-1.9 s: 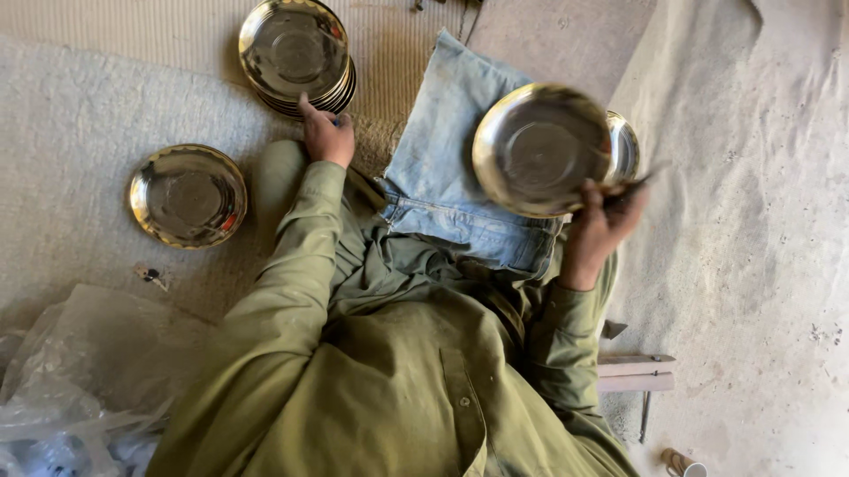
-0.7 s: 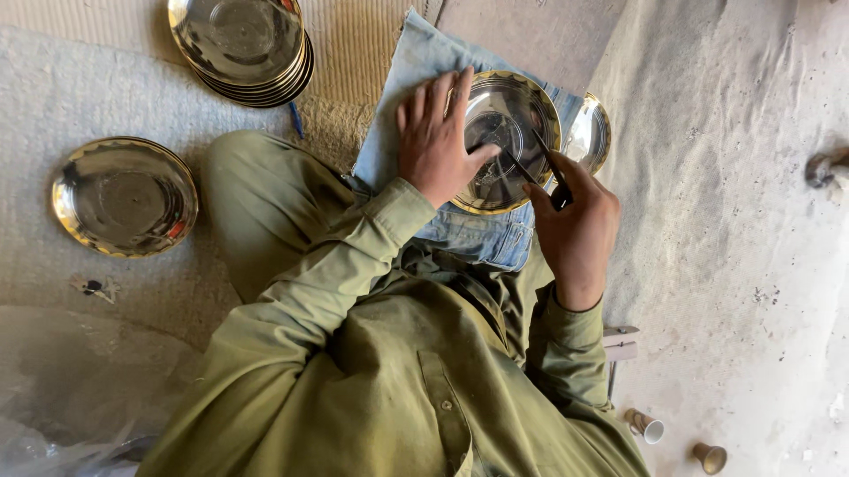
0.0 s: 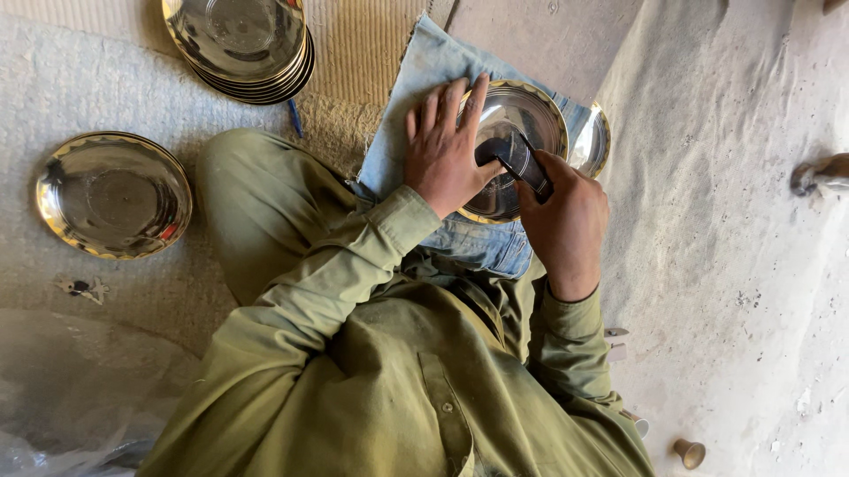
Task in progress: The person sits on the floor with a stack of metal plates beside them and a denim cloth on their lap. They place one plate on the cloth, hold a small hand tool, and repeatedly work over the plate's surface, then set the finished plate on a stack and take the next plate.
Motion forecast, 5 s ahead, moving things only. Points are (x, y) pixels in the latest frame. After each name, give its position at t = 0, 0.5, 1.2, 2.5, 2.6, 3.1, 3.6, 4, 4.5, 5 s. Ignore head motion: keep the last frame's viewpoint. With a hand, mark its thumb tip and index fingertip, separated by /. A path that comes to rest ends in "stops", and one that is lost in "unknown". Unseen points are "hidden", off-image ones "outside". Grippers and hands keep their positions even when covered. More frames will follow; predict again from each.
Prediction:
black metal divider compass: (532, 174) (529, 176) (486, 141) (483, 163) (486, 165) (496, 170) (496, 172) (515, 164) (655, 172) (602, 181)
gold-rimmed steel plate: (500, 150) (500, 149) (498, 150) (500, 147) (501, 147) (500, 148) (499, 148) (503, 148) (338, 10) (229, 10)
left hand: (502, 169)/(479, 70) (503, 169)/(481, 71) (444, 156)/(431, 147) (441, 146)/(428, 154) (449, 105)/(438, 118) (470, 92)/(454, 98) (450, 116)/(436, 122) (560, 136)/(557, 116) (259, 2)/outside (233, 58)/(218, 43)
right hand: (517, 186)/(535, 153) (517, 186)/(533, 152) (517, 137)/(512, 132) (509, 183)/(504, 191) (514, 184)/(508, 194) (518, 192)/(508, 198) (520, 195)/(508, 198) (534, 187)/(503, 179) (660, 168)/(666, 164) (577, 157)/(613, 169)

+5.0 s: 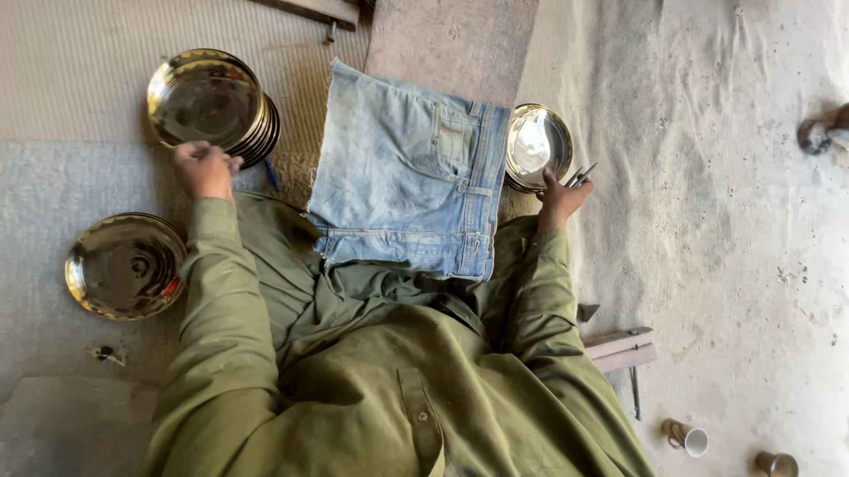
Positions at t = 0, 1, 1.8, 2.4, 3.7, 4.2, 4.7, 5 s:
black metal divider compass: (578, 179) (713, 146) (536, 163) (585, 213) (482, 211) (470, 206) stops
gold-rimmed steel plate: (536, 144) (598, 145) (437, 162) (431, 158) (464, 193) stops
left hand: (216, 139)/(202, 130) (263, 141)/(260, 141) (259, 136)/(252, 142) (264, 145)/(256, 146) (458, 201)/(445, 108) (451, 200)/(442, 111) stops
right hand: (547, 161)/(586, 166) (645, 170)/(713, 148) (495, 165)/(541, 149) (562, 206)/(581, 194) (471, 225)/(489, 184) (458, 218)/(475, 183) (456, 217)/(469, 180) (456, 218)/(468, 181)

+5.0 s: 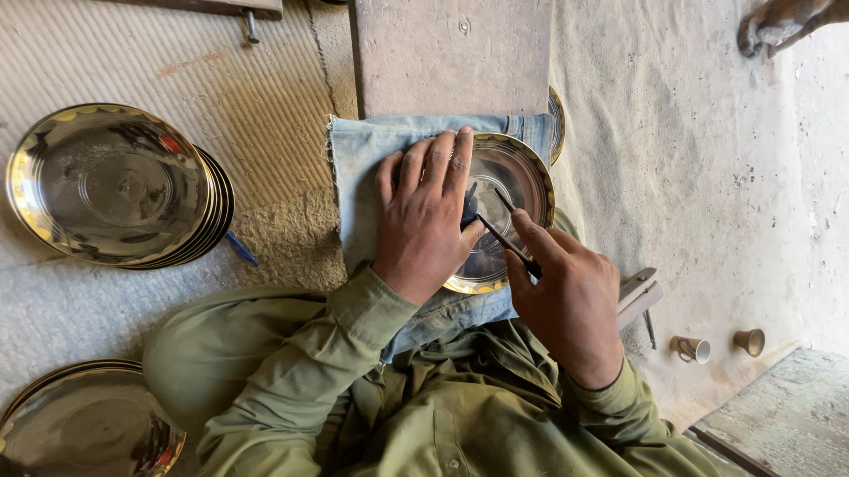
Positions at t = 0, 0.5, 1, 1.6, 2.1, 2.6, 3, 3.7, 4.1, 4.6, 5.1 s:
black metal divider compass: (516, 240) (520, 237) (506, 221) (449, 210) (455, 220) (470, 227) (472, 234) (482, 236) (500, 224) (680, 159) (564, 133)
gold-rimmed steel plate: (480, 212) (481, 211) (481, 210) (483, 205) (482, 204) (482, 204) (479, 207) (484, 203) (480, 207) (388, 118) (80, 173)
gold-rimmed steel plate: (556, 123) (556, 123) (556, 123) (556, 123) (556, 123) (556, 123) (556, 123) (556, 123) (556, 123) (556, 123) (513, 106)
left hand: (482, 226)/(462, 129) (482, 225)/(460, 130) (481, 225)/(458, 129) (428, 211)/(401, 217) (421, 173)/(404, 193) (432, 195)/(401, 202) (427, 232)/(395, 225) (421, 170)/(405, 192) (447, 141)/(425, 152) (294, 122)/(283, 115) (101, 228)/(80, 222)
right hand: (507, 256)/(514, 212) (508, 256)/(516, 210) (510, 239)/(502, 203) (494, 227)/(498, 240) (488, 242)/(493, 247) (491, 249)/(497, 255) (503, 261)/(487, 249) (521, 265)/(493, 252) (523, 243)/(514, 242) (679, 152)/(670, 154) (541, 120)/(550, 140)

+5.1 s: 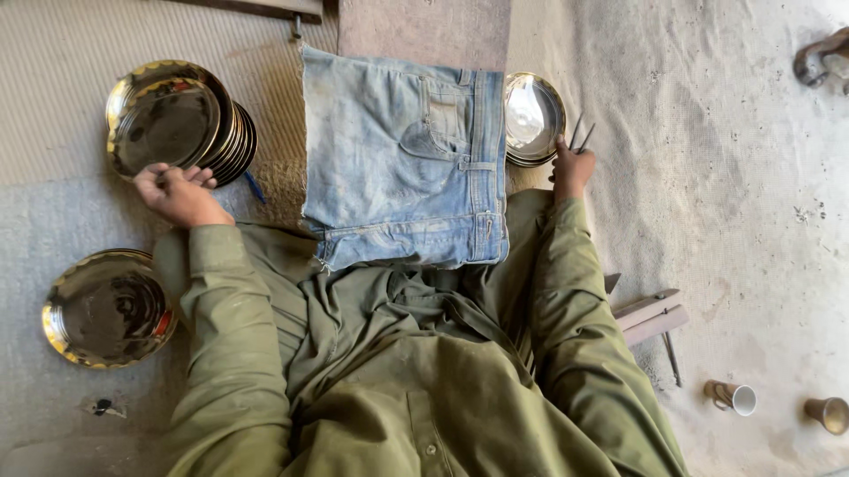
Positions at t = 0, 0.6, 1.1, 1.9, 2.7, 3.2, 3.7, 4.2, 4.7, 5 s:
black metal divider compass: (578, 142) (577, 136) (611, 127) (525, 143) (461, 178) stops
gold-rimmed steel plate: (531, 117) (534, 115) (552, 136) (432, 152) (443, 167) stops
left hand: (167, 162)/(155, 155) (224, 127)/(206, 123) (218, 131)/(203, 126) (411, 120)/(390, 71) (439, 181)/(389, 81) stops
right hand: (555, 128)/(565, 148) (545, 131)/(563, 145) (591, 124)/(609, 126) (488, 156)/(521, 144) (451, 192)/(458, 148) stops

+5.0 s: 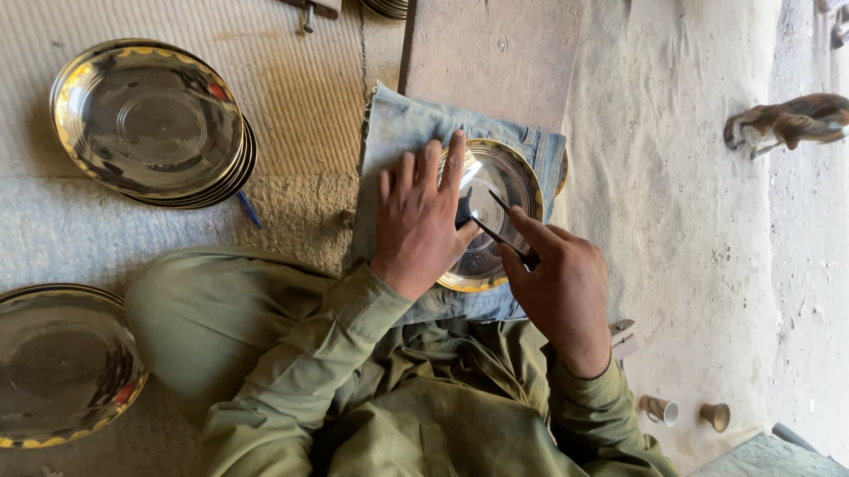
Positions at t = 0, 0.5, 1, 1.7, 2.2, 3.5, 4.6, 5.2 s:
black metal divider compass: (512, 237) (513, 235) (513, 238) (509, 237) (511, 238) (453, 222) (465, 225) (472, 223)
left hand: (476, 229)/(453, 130) (475, 229)/(453, 130) (476, 230)/(455, 129) (462, 223)/(437, 148) (482, 238)/(482, 150) (426, 186)/(405, 200) (469, 127)/(443, 130) (481, 140)/(465, 134)
right hand: (501, 251)/(510, 208) (499, 250)/(510, 208) (500, 251)/(512, 208) (498, 251)/(509, 207) (502, 253)/(511, 209) (485, 244)/(486, 246) (502, 235)/(491, 242) (498, 244)/(492, 247)

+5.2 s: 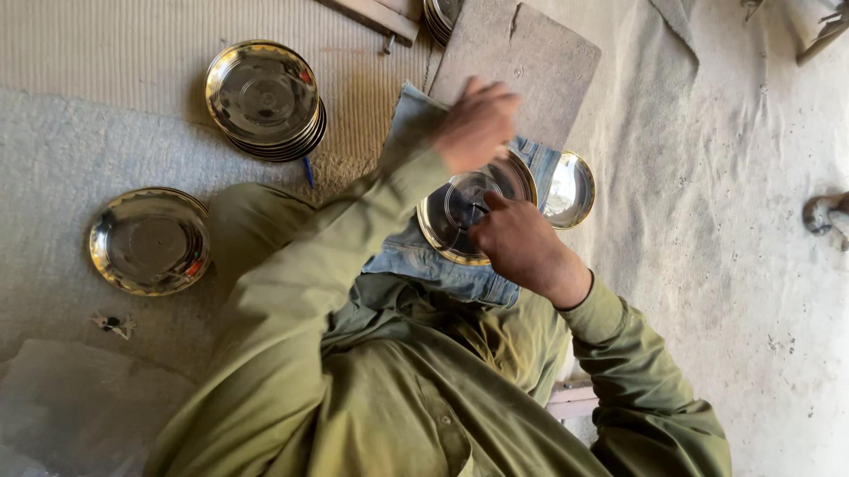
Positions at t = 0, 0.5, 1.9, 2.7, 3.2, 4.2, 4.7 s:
black metal divider compass: (476, 219) (531, 227) (619, 225) (561, 200) (522, 235) (496, 224) (466, 196)
gold-rimmed steel plate: (476, 205) (469, 198) (261, 92) stops
gold-rimmed steel plate: (566, 189) (566, 189) (575, 189) (476, 194) (476, 207) stops
left hand: (504, 156)/(490, 149) (518, 167)/(513, 152) (282, 120)/(277, 116) (332, 159)/(324, 147) (473, 210)/(456, 137) (477, 221)/(458, 140) (440, 201)/(427, 164)
right hand: (495, 241)/(490, 243) (519, 237)/(513, 222) (598, 214)/(615, 218) (530, 202)/(548, 207) (509, 243)/(529, 215) (487, 237)/(498, 201) (487, 197)/(481, 191)

